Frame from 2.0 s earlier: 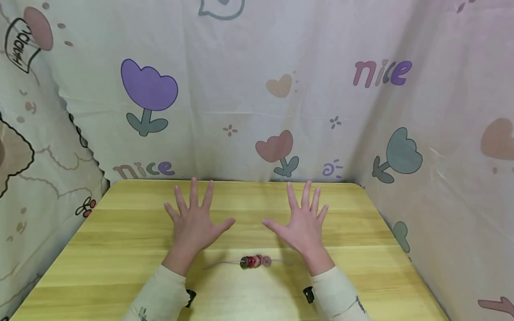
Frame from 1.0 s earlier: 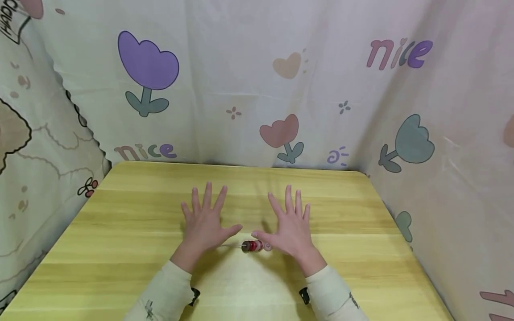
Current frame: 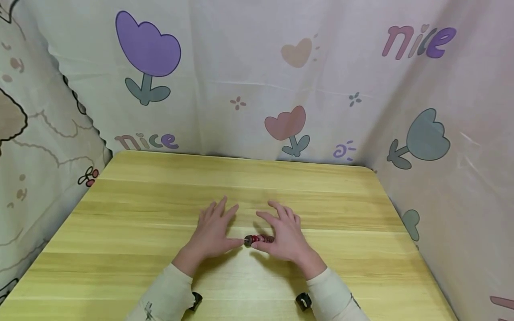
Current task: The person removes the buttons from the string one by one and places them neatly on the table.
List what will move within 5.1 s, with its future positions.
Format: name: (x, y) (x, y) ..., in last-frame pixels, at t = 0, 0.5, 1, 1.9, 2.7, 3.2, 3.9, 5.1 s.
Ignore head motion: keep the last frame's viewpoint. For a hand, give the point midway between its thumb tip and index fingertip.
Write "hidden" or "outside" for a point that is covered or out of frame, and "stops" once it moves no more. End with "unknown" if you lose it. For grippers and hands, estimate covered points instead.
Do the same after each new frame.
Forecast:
thin string threaded with buttons: (263, 239) (263, 239) (260, 240) (252, 236) (261, 237) stops
brown button: (248, 241) (248, 241) (248, 241) (245, 234) (258, 228) (258, 228) (255, 228) (241, 226)
dark red button: (252, 239) (252, 239) (252, 239) (248, 235) (261, 229) stops
left hand: (235, 225) (237, 233) (235, 243) (235, 236) (254, 232) (255, 234) (254, 235) (238, 232)
right hand: (249, 230) (247, 239) (246, 246) (245, 239) (256, 232) stops

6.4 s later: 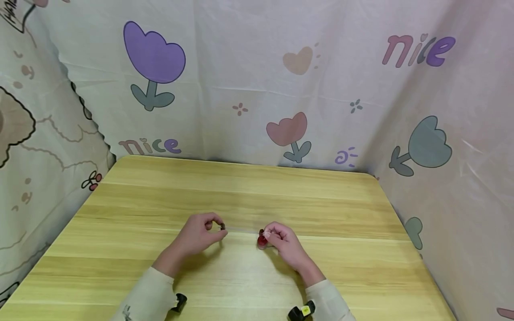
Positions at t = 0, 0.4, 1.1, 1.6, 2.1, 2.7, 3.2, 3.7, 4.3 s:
brown button: (222, 226) (216, 229) (209, 236) (207, 237) (207, 236) hidden hidden hidden hidden
left hand: (219, 233) (213, 235) (204, 242) (203, 243) (208, 240) (221, 236) (230, 234) (241, 236) (249, 236)

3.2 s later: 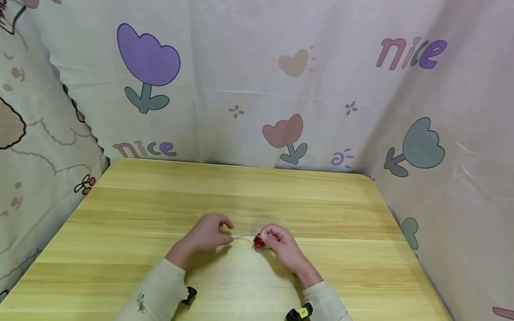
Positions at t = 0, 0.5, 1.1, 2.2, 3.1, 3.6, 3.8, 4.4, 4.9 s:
dark red button: (258, 238) (258, 238) (258, 237) (250, 235) (249, 234) (246, 234) (244, 234) (238, 232) (233, 231)
left hand: (227, 237) (238, 238) (245, 239) (239, 238) (246, 240) (243, 240) (240, 240) (235, 239) (229, 238)

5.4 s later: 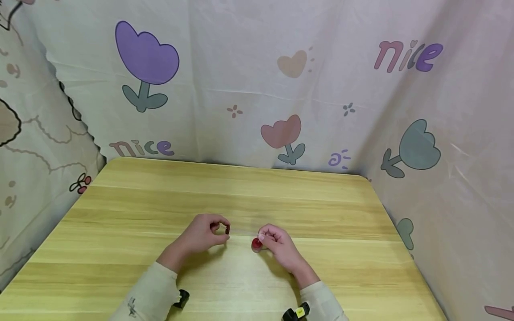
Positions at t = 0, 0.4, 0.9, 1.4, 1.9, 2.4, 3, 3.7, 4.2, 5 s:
dark red button: (227, 230) (224, 230) (217, 229) (210, 228) (199, 230) (190, 237) (186, 241) stops
left hand: (223, 236) (220, 235) (213, 234) (206, 233) (196, 237) (184, 244) (181, 247) (183, 244) (204, 237) (227, 238)

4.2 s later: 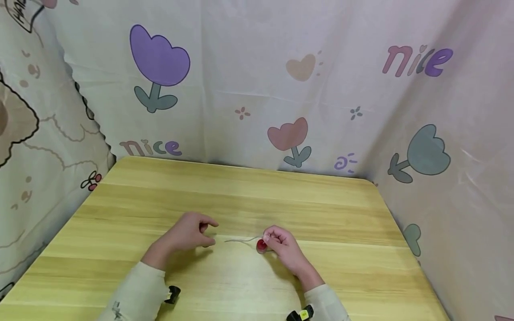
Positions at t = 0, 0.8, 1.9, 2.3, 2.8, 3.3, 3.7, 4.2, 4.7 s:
left hand: (210, 236) (233, 238) (253, 239) (248, 238) (237, 230) (224, 223) (217, 220) stops

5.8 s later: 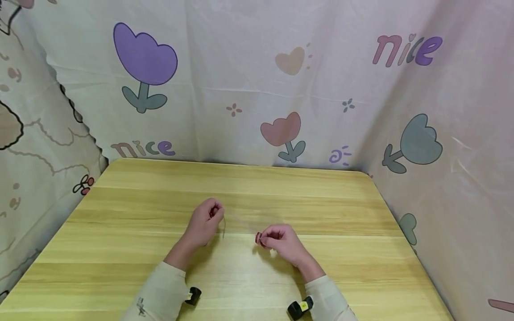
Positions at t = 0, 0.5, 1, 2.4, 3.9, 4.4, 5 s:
bright red button: (257, 237) (258, 236) (259, 236) (259, 235) (250, 234) (242, 232) (233, 227)
left hand: (216, 213) (221, 213) (246, 237) (256, 239) (246, 241) (238, 238) (229, 234)

